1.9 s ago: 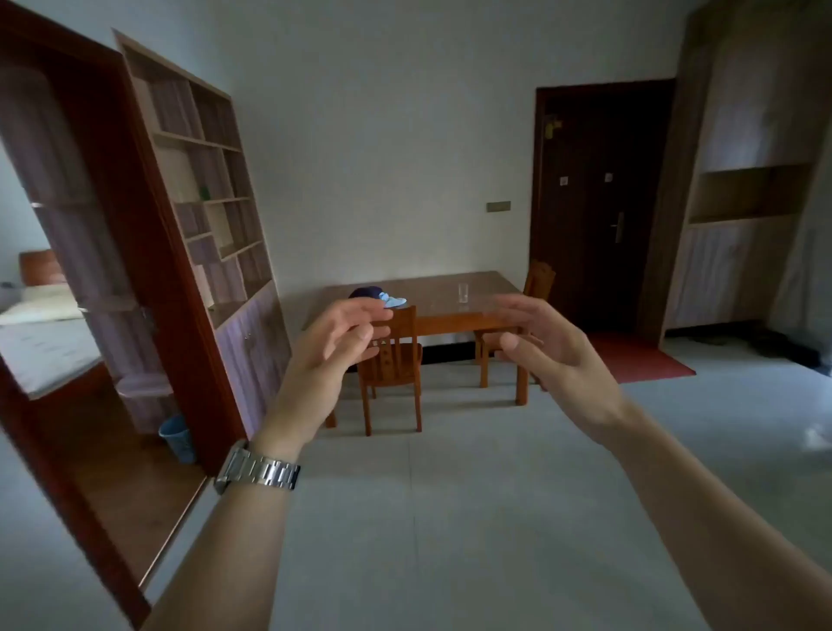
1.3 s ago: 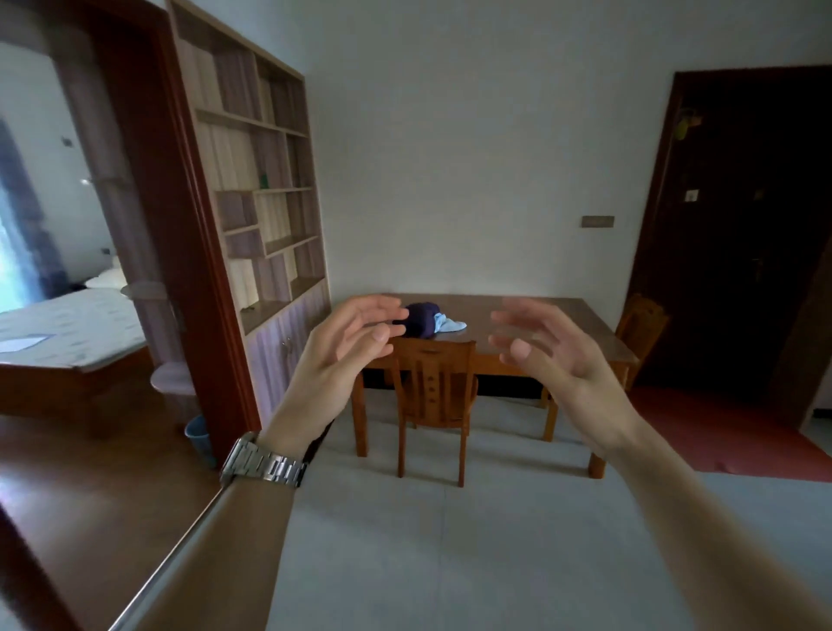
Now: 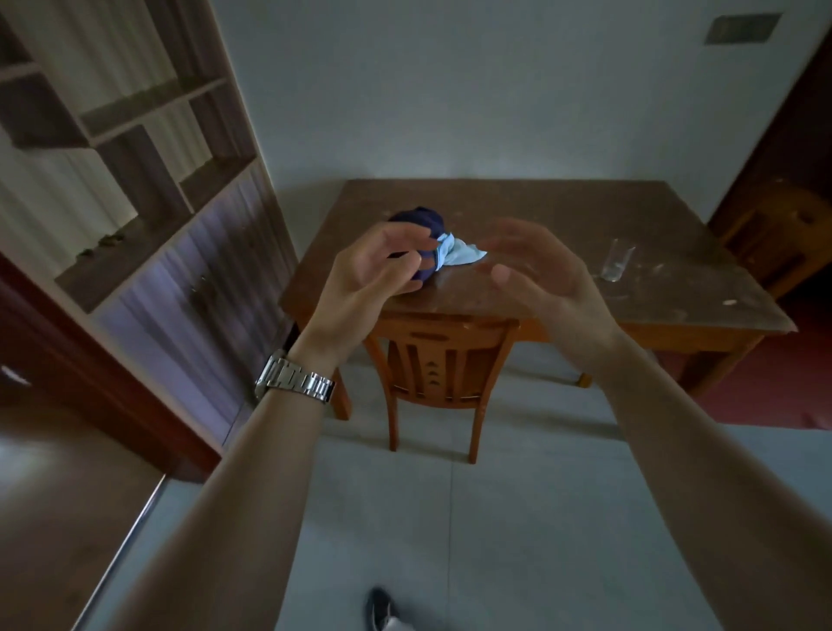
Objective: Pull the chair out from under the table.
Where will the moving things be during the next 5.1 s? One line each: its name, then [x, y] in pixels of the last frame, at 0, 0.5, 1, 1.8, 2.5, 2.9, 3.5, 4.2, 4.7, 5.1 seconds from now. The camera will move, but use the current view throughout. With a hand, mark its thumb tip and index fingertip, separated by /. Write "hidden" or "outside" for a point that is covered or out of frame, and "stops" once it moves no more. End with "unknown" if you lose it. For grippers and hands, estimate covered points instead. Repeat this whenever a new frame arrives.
wooden slat-back chair: [435, 373] [435, 373] [435, 379] [437, 377] [423, 398] [417, 457] [407, 507] [406, 502] [397, 486] [335, 481]
left hand: [414, 248]/[428, 227] [404, 203]/[413, 193] [413, 345]/[424, 318] [401, 315]/[419, 317] [389, 321]/[400, 327] [373, 395]/[378, 395] [345, 567]/[357, 555] [374, 540]/[362, 506] [371, 458]/[368, 446] [293, 405]/[296, 393]
right hand: [494, 273]/[492, 233] [451, 224]/[454, 203] [435, 346]/[440, 329] [449, 321]/[450, 325] [431, 331]/[438, 328] [428, 405]/[437, 403] [423, 580]/[423, 581] [410, 537]/[416, 531] [402, 456]/[412, 462] [321, 398]/[329, 398]

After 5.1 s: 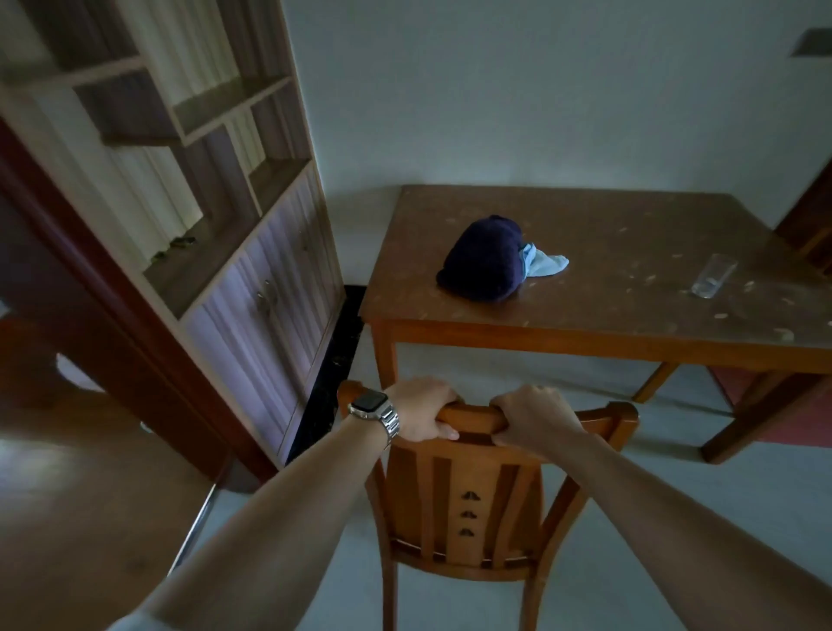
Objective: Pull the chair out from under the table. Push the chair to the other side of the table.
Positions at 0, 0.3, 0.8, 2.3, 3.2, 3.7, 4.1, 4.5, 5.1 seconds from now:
wooden slat-back chair: [468, 507] [393, 509] [291, 517] [270, 585] [322, 572] stops
left hand: [462, 431]/[452, 416] [324, 443]/[327, 423] [169, 457]/[185, 435] outside outside/[316, 609] unknown
right hand: [490, 424]/[498, 423] [358, 437]/[362, 430] [203, 447]/[211, 442] outside outside unknown

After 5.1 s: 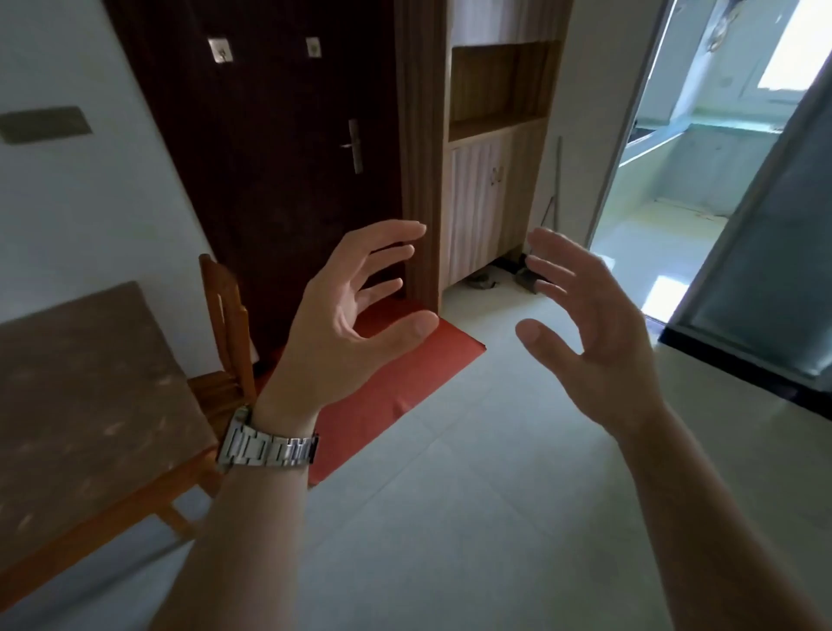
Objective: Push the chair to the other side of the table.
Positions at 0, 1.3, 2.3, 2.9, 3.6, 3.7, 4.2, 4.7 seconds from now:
wooden slat-back chair: [227, 358] [227, 358] [227, 358] [227, 358] [219, 346] [222, 350] [212, 348] [228, 329]
left hand: [437, 304]/[411, 219] [399, 107]/[385, 84] [215, 144]/[191, 131] [191, 173]/[172, 164] [243, 283]/[227, 298] [243, 292]/[230, 302] [206, 290]/[203, 298] [209, 276]/[208, 280]
right hand: [513, 318]/[536, 236] [420, 108]/[412, 90] [231, 139]/[201, 130] [197, 169]/[157, 178] [234, 280]/[227, 287] [232, 285]/[231, 284] [205, 289]/[198, 286] [211, 271]/[203, 258]

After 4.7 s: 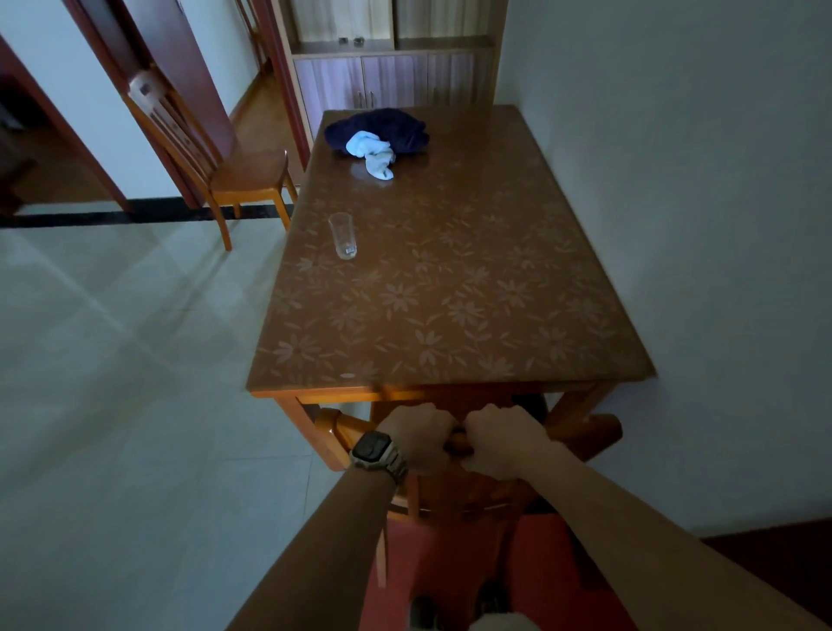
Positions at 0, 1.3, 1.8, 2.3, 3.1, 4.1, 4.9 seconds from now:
wooden slat-back chair: [455, 475] outside outside outside outside outside outside
left hand: [448, 446]/[445, 443] outside outside outside outside outside outside
right hand: [459, 453]/[480, 445] outside outside outside outside outside outside

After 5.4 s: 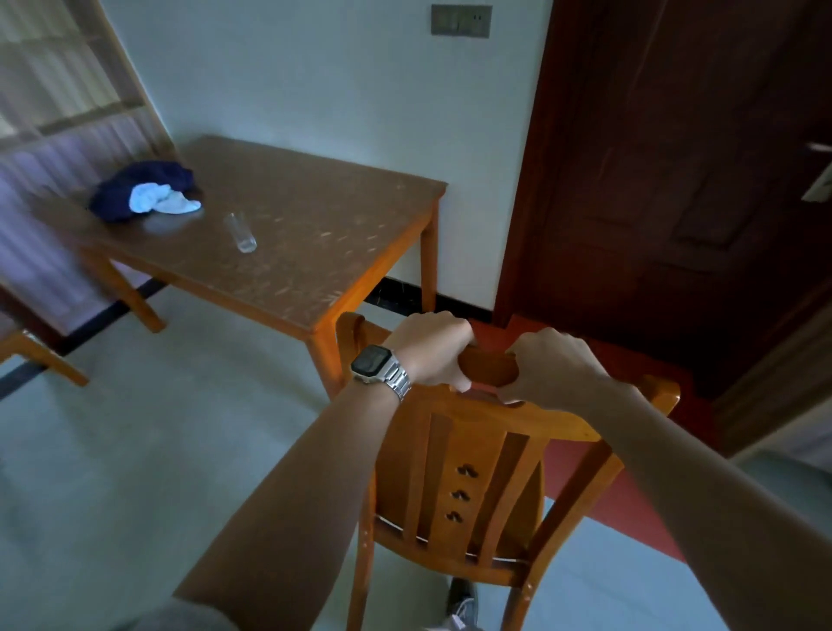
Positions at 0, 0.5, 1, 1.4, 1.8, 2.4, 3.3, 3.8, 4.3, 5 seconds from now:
wooden slat-back chair: [462, 488] [286, 571] [89, 565] [8, 518] outside outside outside outside outside outside
left hand: [463, 382]/[447, 368] [306, 437]/[287, 422] [155, 437]/[154, 418] [58, 399]/[36, 382] outside outside outside outside outside outside
right hand: [495, 392]/[513, 381] [344, 447]/[360, 437] [179, 458]/[182, 453] [85, 411]/[97, 399] outside outside outside outside outside outside

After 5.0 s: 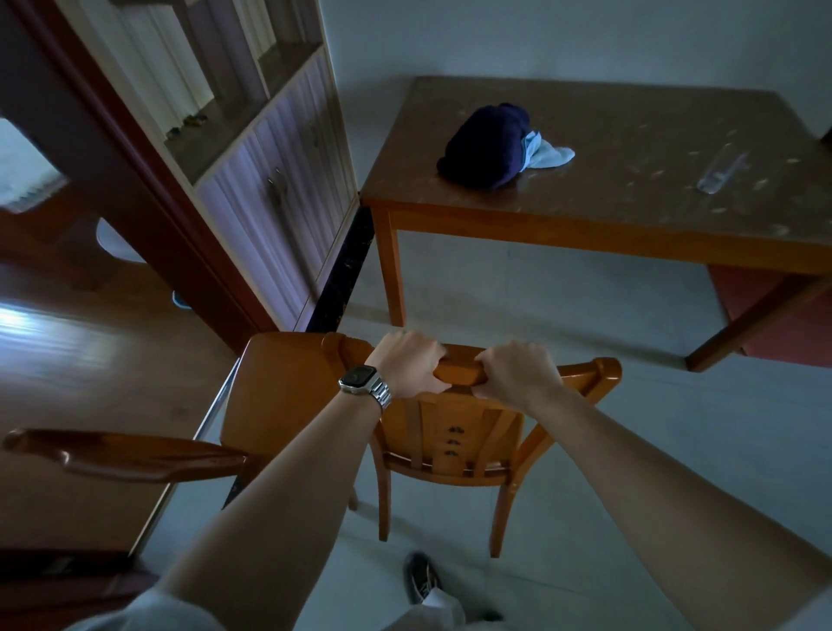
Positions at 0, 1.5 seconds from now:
wooden slat-back chair: [454, 436] [445, 454]
left hand: [451, 375]/[427, 371] [421, 513]/[420, 504]
right hand: [469, 378]/[492, 384] [449, 496]/[462, 506]

